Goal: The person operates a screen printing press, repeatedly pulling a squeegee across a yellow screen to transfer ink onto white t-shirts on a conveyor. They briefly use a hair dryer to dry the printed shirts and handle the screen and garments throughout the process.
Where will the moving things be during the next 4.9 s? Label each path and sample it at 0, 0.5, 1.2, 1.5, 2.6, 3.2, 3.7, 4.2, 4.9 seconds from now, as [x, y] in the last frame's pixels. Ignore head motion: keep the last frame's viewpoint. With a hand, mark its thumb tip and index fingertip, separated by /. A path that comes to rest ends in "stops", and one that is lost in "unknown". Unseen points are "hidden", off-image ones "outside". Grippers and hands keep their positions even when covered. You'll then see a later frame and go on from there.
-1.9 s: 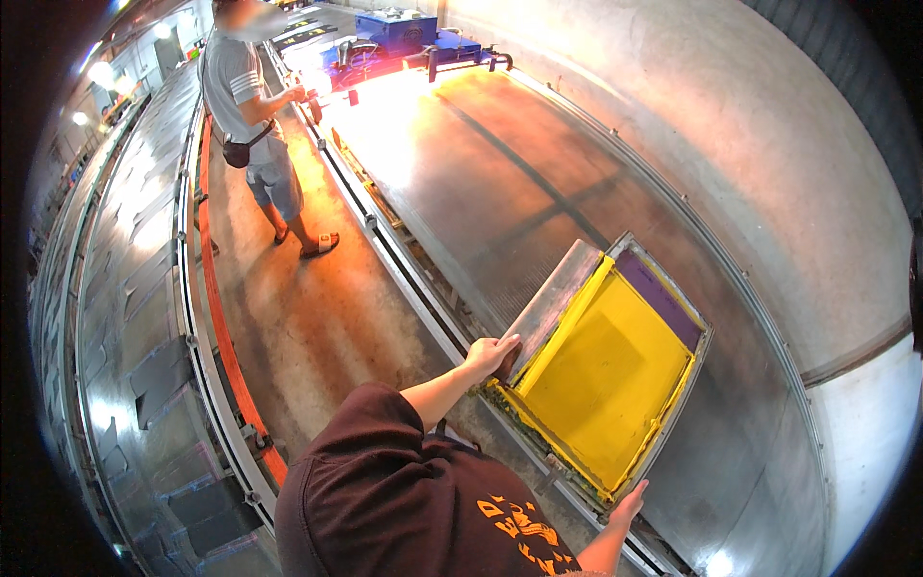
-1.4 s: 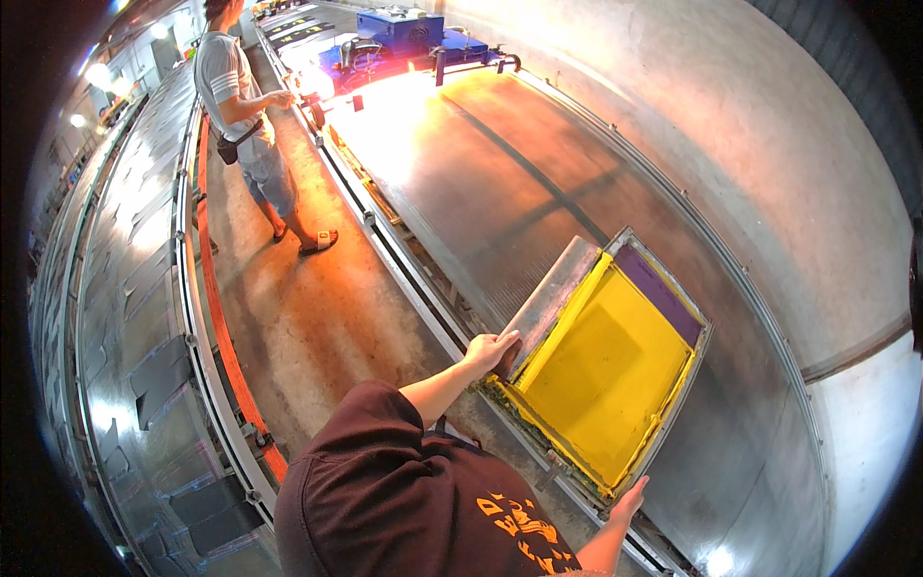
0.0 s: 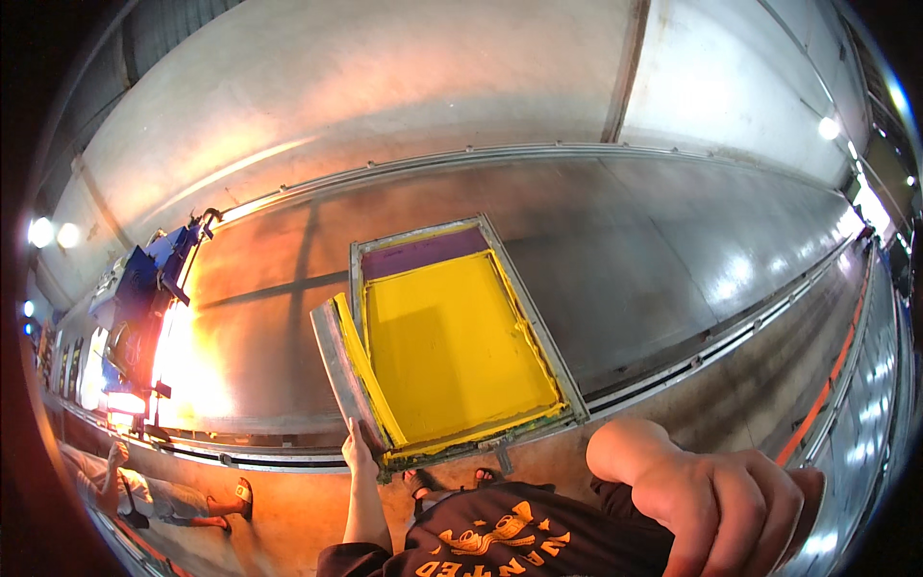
yellow-inked printing screen frame: [454, 343] [454, 343] [454, 343] [454, 343] [456, 355] [455, 318] [444, 288] [425, 288] [408, 290]
wooden squeegee with yellow-inked blade: [355, 375] [353, 378] [359, 369] [331, 334] [350, 371] [358, 345] [339, 350] [340, 355] [348, 376]
left hand: [350, 418]/[366, 426] [349, 420]/[365, 435] [353, 418]/[370, 428] [328, 395]/[348, 402] [343, 392]/[363, 404] [345, 376]/[361, 390] [332, 390]/[360, 392] [345, 401]/[367, 399] [353, 417]/[375, 414]
right hand: [819, 531]/outside [793, 507]/[759, 563] [609, 362]/[586, 373] [573, 357]/[560, 371] [544, 306]/[549, 317] [552, 285]/[545, 296] [557, 270]/[548, 276] [537, 264]/[526, 269] [525, 270]/[518, 266]

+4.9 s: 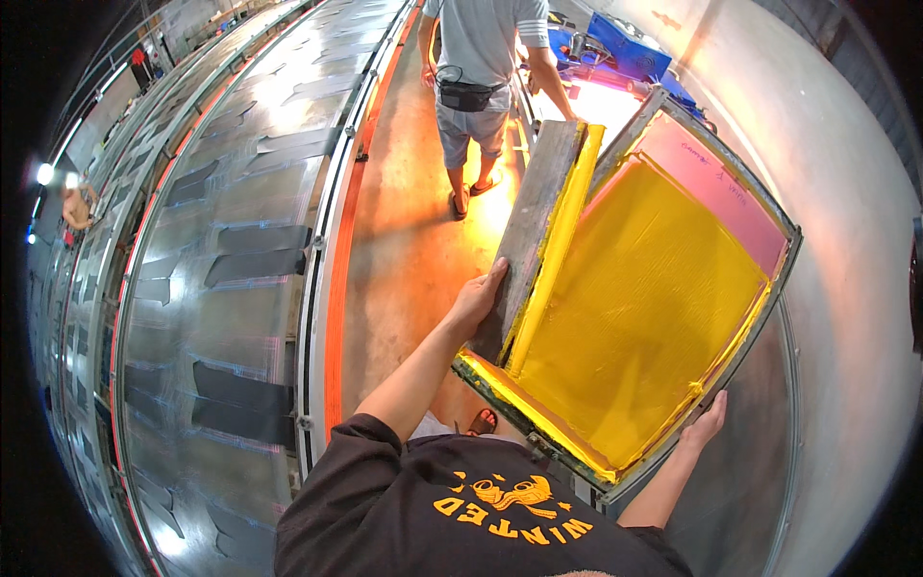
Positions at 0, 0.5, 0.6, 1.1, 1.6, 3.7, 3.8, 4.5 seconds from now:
yellow-inked printing screen frame: [649, 296] [659, 298] [655, 314] [663, 314] [656, 312] [604, 332] [606, 334] [597, 343]
wooden squeegee with yellow-inked blade: [542, 242] [577, 222] [579, 232] [588, 241] [586, 238] [568, 225] [570, 225] [572, 234]
left hand: [503, 260]/[515, 288] [536, 233]/[544, 258] [544, 237]/[548, 268] [555, 244]/[557, 280] [551, 233]/[548, 270] [553, 208]/[552, 236] [553, 209]/[552, 236] [559, 216]/[552, 243]
right hand: [725, 394]/[724, 388] [734, 407]/[734, 405] [736, 423]/[734, 424] [743, 437]/[735, 440] [740, 427]/[731, 429] [704, 392]/[706, 407] [703, 391]/[705, 405] [695, 389]/[703, 411]

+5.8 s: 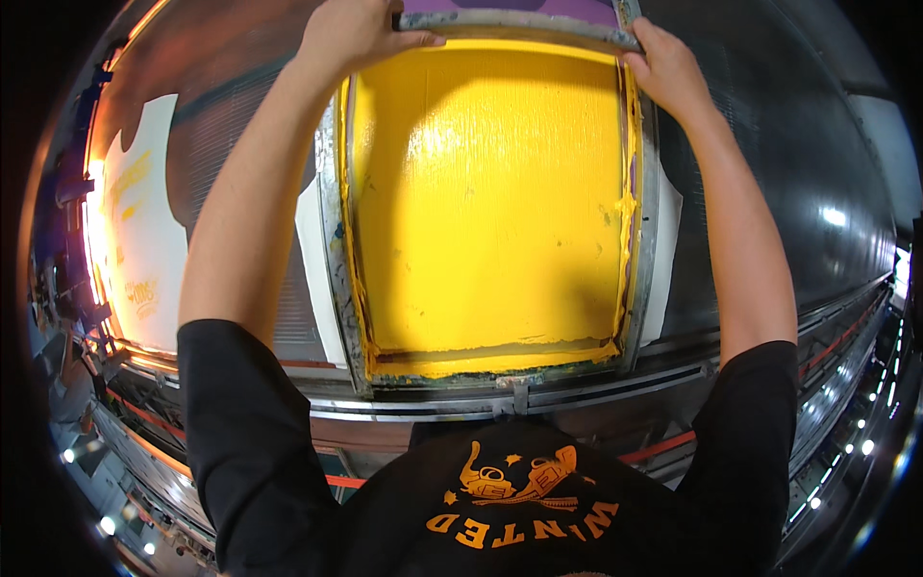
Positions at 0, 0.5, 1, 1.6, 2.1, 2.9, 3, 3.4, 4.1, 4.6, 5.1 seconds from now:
yellow-inked printing screen frame: [487, 188] [487, 188] [487, 188] [487, 188] [487, 188] [487, 188] [487, 188] [487, 188] [482, 172] [484, 206] [432, 211]
wooden squeegee with yellow-inked blade: [512, 27] [506, 77] [499, 126] [498, 344] [510, 144] [503, 284] [501, 304] [498, 350] [499, 360] [480, 376] [418, 390]
left hand: [433, 48]/[396, 22] [436, 21]/[388, 7] [434, 143]/[390, 125] [415, 354]/[406, 336] [428, 165]/[380, 149] [430, 111]/[392, 104] [431, 186]/[390, 164] [410, 358]/[405, 341] [465, 375]/[474, 348] [466, 385]/[473, 359] [402, 395]/[406, 377]
right hand: [623, 53]/[631, 40] [584, 34]/[604, 19] [578, 136]/[602, 127] [588, 334]/[588, 335] [599, 162]/[620, 153] [582, 120]/[609, 113] [583, 182]/[608, 176] [575, 344]/[586, 335] [618, 221]/[639, 207] [659, 215]/[671, 201] [663, 265]/[681, 234]

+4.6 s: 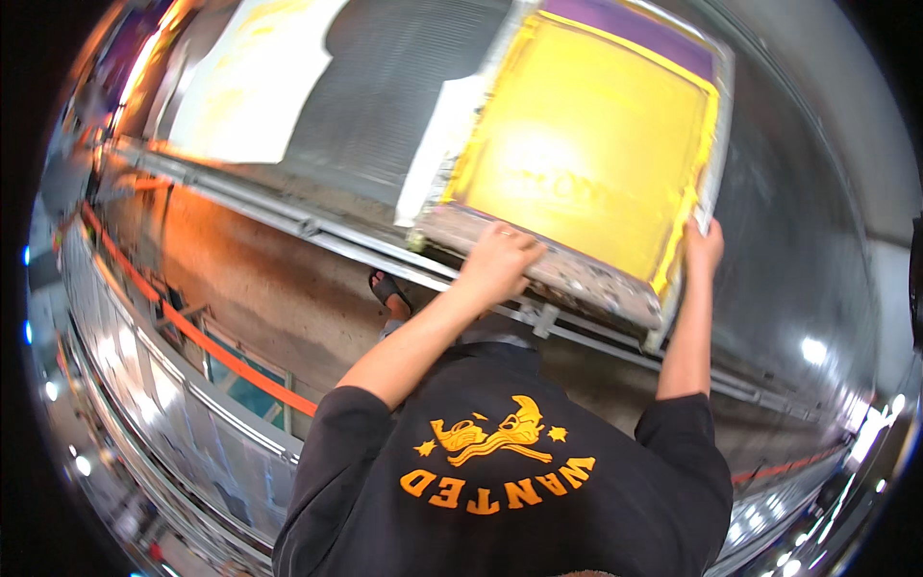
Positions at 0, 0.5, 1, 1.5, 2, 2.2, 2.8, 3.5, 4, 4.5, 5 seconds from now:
yellow-inked printing screen frame: [584, 159] [566, 125] [534, 101] [524, 111] [510, 132] [515, 118] [522, 115] [523, 103] stops
wooden squeegee with yellow-inked blade: [541, 268] [495, 248] [466, 226] [467, 224] [469, 206] [468, 201] [594, 14] hidden hidden [463, 213] [589, 21]
left hand: [523, 276]/[544, 249] [472, 253]/[490, 234] [429, 230]/[454, 205] [441, 227]/[449, 203] [467, 214]/[460, 186] [462, 204]/[455, 176] [595, 17]/outside outside [494, 73]/[468, 50] [394, 193]/[396, 162] [541, 4]/outside
right hand: [694, 221]/[704, 218] [701, 224]/[714, 214] [630, 188]/[648, 184] [618, 204]/[640, 202] [617, 201]/[637, 205] [612, 199]/[630, 204] [614, 212]/[634, 216] [648, 56]/[672, 58] [600, 136]/[624, 136] [535, 250]/[548, 244] [641, 72]/[664, 76]

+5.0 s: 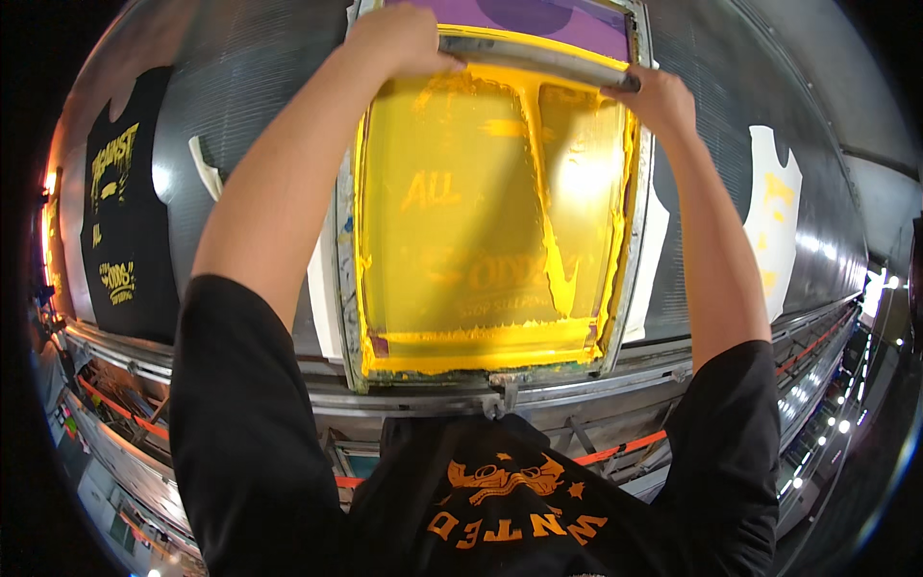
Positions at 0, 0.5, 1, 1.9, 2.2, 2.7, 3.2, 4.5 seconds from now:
yellow-inked printing screen frame: [490, 195] [490, 195] [490, 195] [496, 196] [490, 194] [485, 166] [439, 179] [437, 178]
wooden squeegee with yellow-inked blade: [522, 58] [511, 166] [498, 274] [493, 358] [483, 363] [433, 358] [385, 338] [374, 312]
left hand: [458, 68]/[418, 48] [464, 48]/[419, 20] [426, 287]/[395, 261] [463, 376]/[473, 345] [470, 379]/[479, 347] [430, 376]/[426, 351] [367, 347]/[374, 320] [369, 321]/[358, 289]
right hand: [605, 94]/[629, 82] [597, 72]/[625, 62] [576, 271]/[593, 258] [623, 177]/[637, 178] [631, 170]/[642, 173] [694, 154]/[718, 164] [609, 150]/[631, 155] [591, 184]/[620, 182]

